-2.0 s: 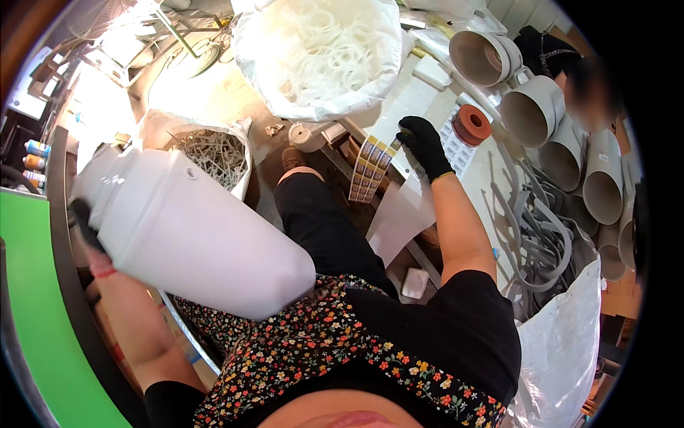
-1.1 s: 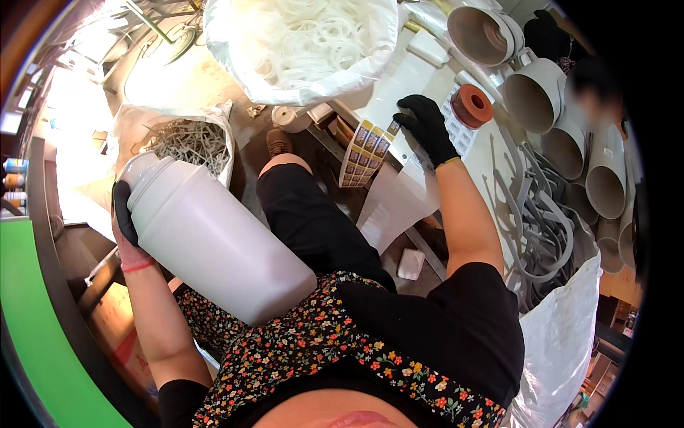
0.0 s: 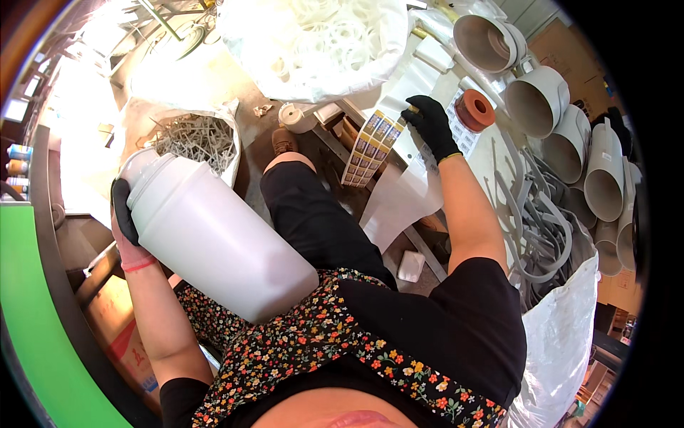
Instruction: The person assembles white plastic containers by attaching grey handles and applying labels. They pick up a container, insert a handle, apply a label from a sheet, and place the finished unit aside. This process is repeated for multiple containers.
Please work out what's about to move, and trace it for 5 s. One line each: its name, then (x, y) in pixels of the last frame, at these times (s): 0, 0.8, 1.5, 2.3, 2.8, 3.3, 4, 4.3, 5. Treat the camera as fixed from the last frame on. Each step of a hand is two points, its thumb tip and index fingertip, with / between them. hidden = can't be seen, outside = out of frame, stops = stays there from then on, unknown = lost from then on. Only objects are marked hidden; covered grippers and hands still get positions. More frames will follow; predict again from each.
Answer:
left hand: (117, 183)/(141, 165) (124, 175)/(148, 158) (111, 200)/(134, 179) (119, 178)/(145, 160) (119, 182)/(146, 163) (125, 173)/(149, 157) (130, 171)/(152, 155) (125, 180)/(144, 162) (121, 179)/(146, 161)
right hand: (405, 114)/(409, 102) (407, 112)/(410, 102) (412, 111)/(418, 105) (411, 104)/(411, 99) (410, 105)/(416, 94) (402, 117)/(409, 104) (409, 107)/(410, 101) (411, 105)/(412, 101) (417, 122)/(418, 113)

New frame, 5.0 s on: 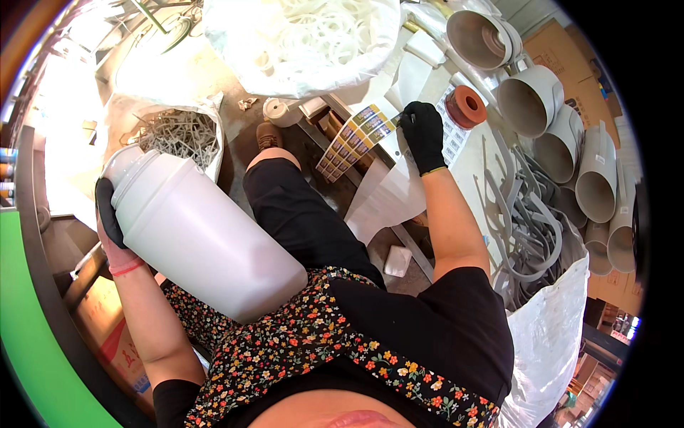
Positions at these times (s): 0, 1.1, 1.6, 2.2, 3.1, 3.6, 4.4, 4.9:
white plastic jug shell: (201, 235) (189, 246) (190, 245) (187, 241) (147, 291) (151, 288) (174, 221) (174, 237)
strip of gold and blue labels: (355, 141) (341, 126) (355, 137) (354, 154) stops
gold and blue brand sticker: hidden hidden (397, 104) (358, 126) (159, 265) (154, 275) hidden hidden
left hand: (101, 183)/(127, 162) (89, 208)/(109, 183) (87, 205)/(106, 185) (91, 200)/(90, 175) (119, 267)/(82, 225) (145, 287)/(87, 232) (77, 258)/(60, 221) (122, 264)/(88, 225)
right hand: (405, 118)/(407, 108) (386, 87)/(396, 74) (403, 100)/(405, 89) (373, 134)/(371, 125) (169, 255)/(168, 243) (183, 235)/(179, 218) (291, 211)/(284, 184) (557, 202)/(548, 195)

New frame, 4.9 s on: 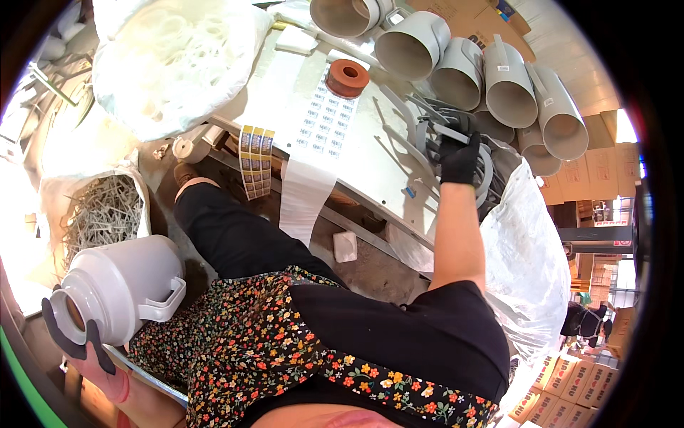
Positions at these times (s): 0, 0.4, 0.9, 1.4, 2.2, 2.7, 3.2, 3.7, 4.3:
white plastic jug shell: (120, 289) (122, 326) (165, 317) (145, 339) (153, 391) (173, 293) (227, 237) (215, 224) (150, 343)
grey curved carry handle: (454, 134) (345, 44) (126, 334) (31, 219) (88, 399) (27, 215) (50, 233) (15, 266) (80, 317)
left hand: (85, 325)/(50, 300) (144, 343)/(84, 316) (186, 372)/(152, 364) (162, 398)/(100, 385) (124, 421)/(92, 392) (101, 327)/(87, 308) (123, 327)/(116, 310) (84, 329)/(66, 309) (90, 313)/(103, 282)
right hand: (472, 126)/(461, 123) (330, 108)/(330, 97) (147, 299)/(120, 301) (69, 211)/(66, 220) (108, 369)/(77, 354) (120, 233)/(107, 229) (161, 219)/(147, 224) (140, 263)/(125, 250) (192, 233)/(178, 241)

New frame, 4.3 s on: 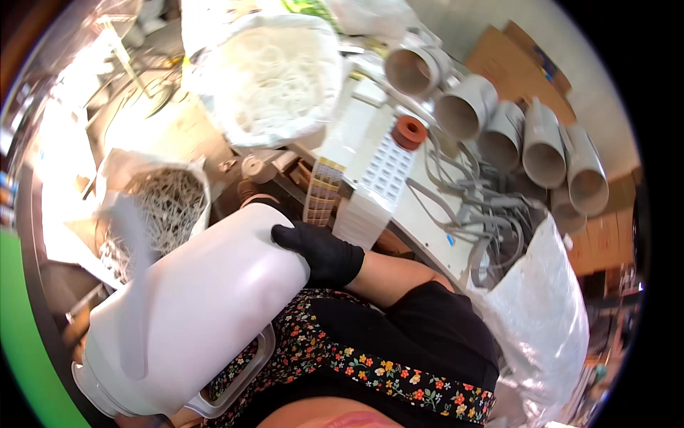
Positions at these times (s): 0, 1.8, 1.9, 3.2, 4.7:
white plastic jug shell: (192, 310) (507, 111) stops
white rectangular block: (370, 93) (373, 97) (373, 97) (365, 92) (352, 111)
left hand: (140, 266)/(165, 245) (300, 203)/(294, 189) (307, 203)/(298, 186) (313, 202)/(318, 202) (306, 212)/(310, 211)
right hand: (272, 226)/(251, 233) (369, 101)/(372, 82) (369, 101)/(372, 82) (369, 103)/(362, 83) (351, 127)/(346, 91)

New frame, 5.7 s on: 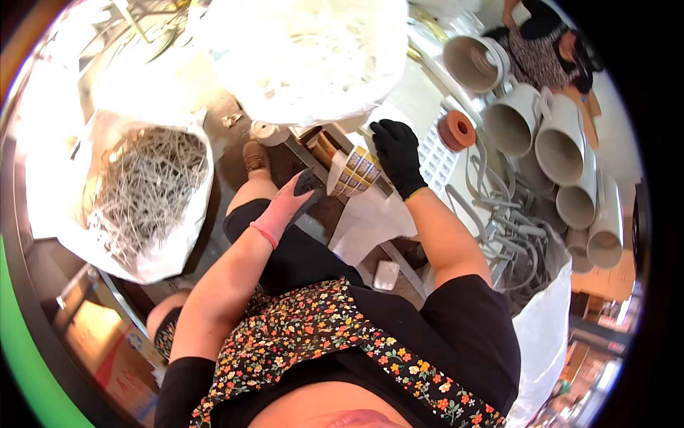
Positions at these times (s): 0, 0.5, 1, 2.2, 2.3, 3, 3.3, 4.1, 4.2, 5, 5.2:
white plastic jug shell: hidden (178, 410) (192, 387) (243, 297) (238, 297) (156, 293) (72, 333) (225, 293) (227, 294) (202, 336) (195, 334)
white rectangular block: (387, 118) (380, 123) (374, 127) (387, 128) stops
translucent white sealing ring: hidden hidden hidden hidden hidden hidden hidden hidden (312, 54) (220, 323) hidden
left hand: (315, 193)/(308, 171) (151, 340)/(140, 331) (209, 415)/(213, 418) (166, 329)/(182, 305) (175, 328)/(197, 303) (164, 298)/(145, 284) (155, 324)/(123, 312) (236, 307)/(208, 274) (236, 308)/(207, 275) (243, 326)/(197, 298) (254, 328)/(210, 296)
right hand: (378, 140)/(374, 126) (410, 115)/(406, 106) (383, 117)/(380, 102) (316, 233)/(311, 212) (312, 228)/(309, 209) (214, 251)/(206, 237) (146, 288)/(135, 270) (307, 72)/(305, 66) (313, 60)/(309, 53) (246, 330)/(229, 331) (258, 319)/(244, 320)

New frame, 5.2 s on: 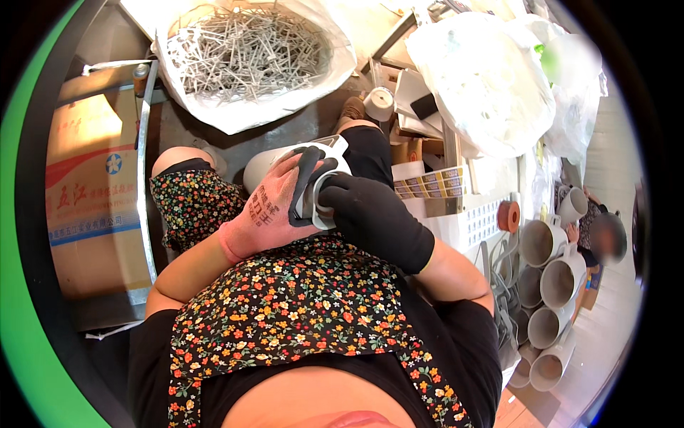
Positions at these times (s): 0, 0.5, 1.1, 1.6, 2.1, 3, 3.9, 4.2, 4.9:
white plastic jug shell: (297, 177) (309, 178) (336, 175) (346, 182) (282, 177) (301, 151) (357, 152) (333, 134) (344, 145)
small white sticker: hidden hidden hidden hidden hidden (463, 218) (396, 104) hidden hidden
left hand: (322, 224)/(328, 162) (329, 245)/(352, 201) (343, 237)/(379, 189) (338, 243)/(367, 191) (238, 133)/(235, 105) (244, 75)/(253, 63) (260, 126)/(274, 84) (225, 76)/(232, 63) (363, 18)/(366, 11)
right hand: (336, 219)/(324, 209) (349, 244)/(345, 237) (354, 235)/(340, 227) (355, 245)/(353, 235) (438, 205)/(447, 197) (460, 221)/(466, 220) (398, 116)/(403, 45) (425, 125)/(424, 97) (391, 144)/(390, 131)

